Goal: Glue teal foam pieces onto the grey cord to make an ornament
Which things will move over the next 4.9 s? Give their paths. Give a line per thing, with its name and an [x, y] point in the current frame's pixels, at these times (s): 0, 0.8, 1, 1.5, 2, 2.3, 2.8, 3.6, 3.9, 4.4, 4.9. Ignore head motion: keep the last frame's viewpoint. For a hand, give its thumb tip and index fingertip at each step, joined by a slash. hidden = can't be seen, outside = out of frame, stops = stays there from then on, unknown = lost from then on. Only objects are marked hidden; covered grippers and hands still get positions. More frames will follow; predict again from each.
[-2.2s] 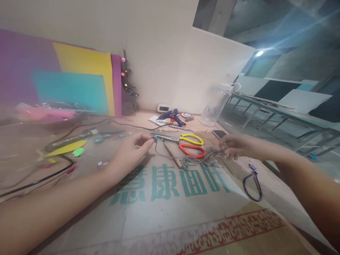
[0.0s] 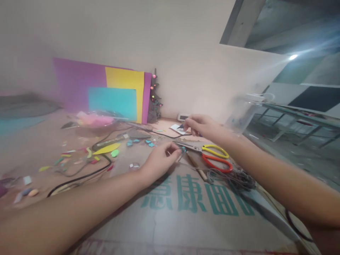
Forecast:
small teal foam ornament with grey cord: [183, 150] [181, 148] [182, 150] [183, 151] [185, 151] [184, 151] [186, 151] [185, 151] [185, 151] [185, 152] [187, 157]
left hand: [181, 151]/[179, 155] [179, 149]/[177, 153] [180, 150]/[178, 154] [181, 152]/[179, 155] [182, 152]/[180, 156] [181, 151]/[180, 155] [183, 152]/[181, 156] [182, 150]/[181, 154] [183, 151]/[182, 155] [184, 153]/[183, 157] [186, 158]/[185, 161]
right hand: [186, 121]/[185, 129] [187, 153]/[187, 151] [191, 152]/[191, 152] [192, 152]/[189, 153] [190, 150]/[187, 150] [189, 153]/[190, 153] [189, 154]/[190, 148] [190, 155]/[191, 152] [190, 154]/[188, 154] [188, 157]/[186, 158] [190, 154]/[189, 157]

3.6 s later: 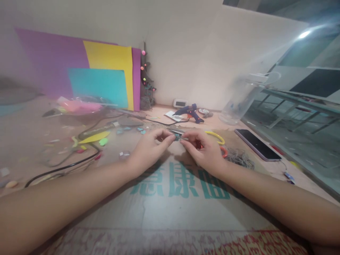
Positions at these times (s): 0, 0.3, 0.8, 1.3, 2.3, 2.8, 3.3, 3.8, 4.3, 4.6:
small teal foam ornament with grey cord: [177, 137] [177, 138] [177, 138] [179, 144] [182, 144] [181, 145] [182, 146] [179, 142] stops
left hand: [174, 137]/[173, 141] [175, 137]/[174, 142] [176, 139]/[175, 144] [178, 144]/[177, 148] [180, 146]/[184, 148] [178, 144]/[182, 151] [181, 146]/[185, 148] [177, 143]/[178, 152] [177, 142]/[181, 149] [179, 142]/[184, 150]
right hand: [182, 141]/[183, 139] [182, 141]/[180, 140] [180, 144]/[178, 145] [182, 140]/[181, 143] [181, 139]/[183, 141] [182, 139]/[183, 140] [182, 140]/[182, 141] [185, 139]/[181, 139] [180, 142]/[178, 137] [180, 142]/[177, 138]

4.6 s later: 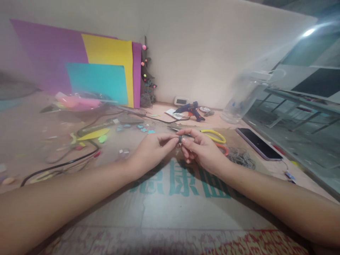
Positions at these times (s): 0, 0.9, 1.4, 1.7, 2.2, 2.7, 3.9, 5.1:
left hand: [180, 140]/[185, 149] [179, 141]/[178, 143] [181, 140]/[178, 144] [179, 140]/[178, 146] [178, 139]/[178, 147] [179, 141]/[179, 146] [179, 140]/[177, 147] [169, 129]/[170, 138]
right hand: [181, 140]/[178, 136] [182, 137]/[183, 140] [181, 140]/[183, 141] [180, 140]/[183, 142] [182, 138]/[186, 140] [182, 139]/[185, 141] [180, 142]/[182, 143] [184, 136]/[185, 140]

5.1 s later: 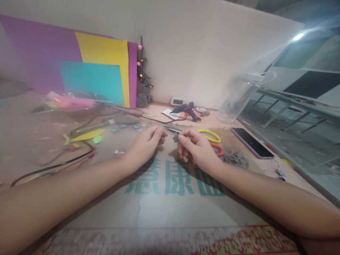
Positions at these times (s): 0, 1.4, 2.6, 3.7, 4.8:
left hand: [165, 129]/[166, 138] [169, 139]/[168, 133] [175, 142]/[175, 146] [170, 143]/[172, 143] [173, 137]/[174, 142]

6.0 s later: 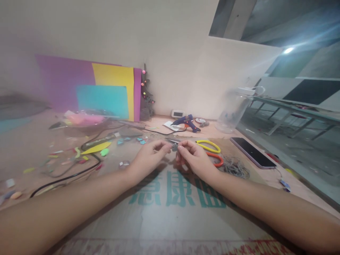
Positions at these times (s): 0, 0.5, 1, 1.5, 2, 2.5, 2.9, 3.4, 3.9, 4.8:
right hand: [178, 146]/[179, 150] [176, 148]/[177, 152] [176, 148]/[178, 152] [176, 151]/[176, 148] [176, 151]/[176, 151] [177, 150]/[178, 151] [179, 147]/[179, 152] [183, 142]/[177, 147] [184, 148]/[181, 142] [181, 144]/[178, 147]

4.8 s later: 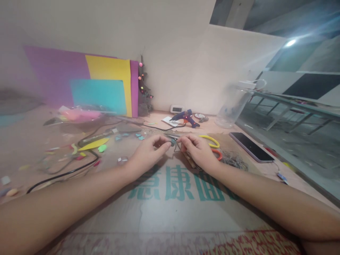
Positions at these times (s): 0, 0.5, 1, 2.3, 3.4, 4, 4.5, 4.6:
blue hot glue gun: [183, 115] [183, 115] [183, 115] [185, 115] [202, 137] [198, 146] stops
left hand: [171, 144]/[170, 147] [172, 145]/[172, 146] [172, 144]/[169, 147] [171, 143]/[169, 145] [167, 141]/[166, 144] stops
right hand: [180, 139]/[177, 143] [177, 144]/[177, 146] [197, 121]/[205, 133] [183, 122]/[187, 121] [195, 143]/[193, 144] [189, 151]/[193, 150] stops

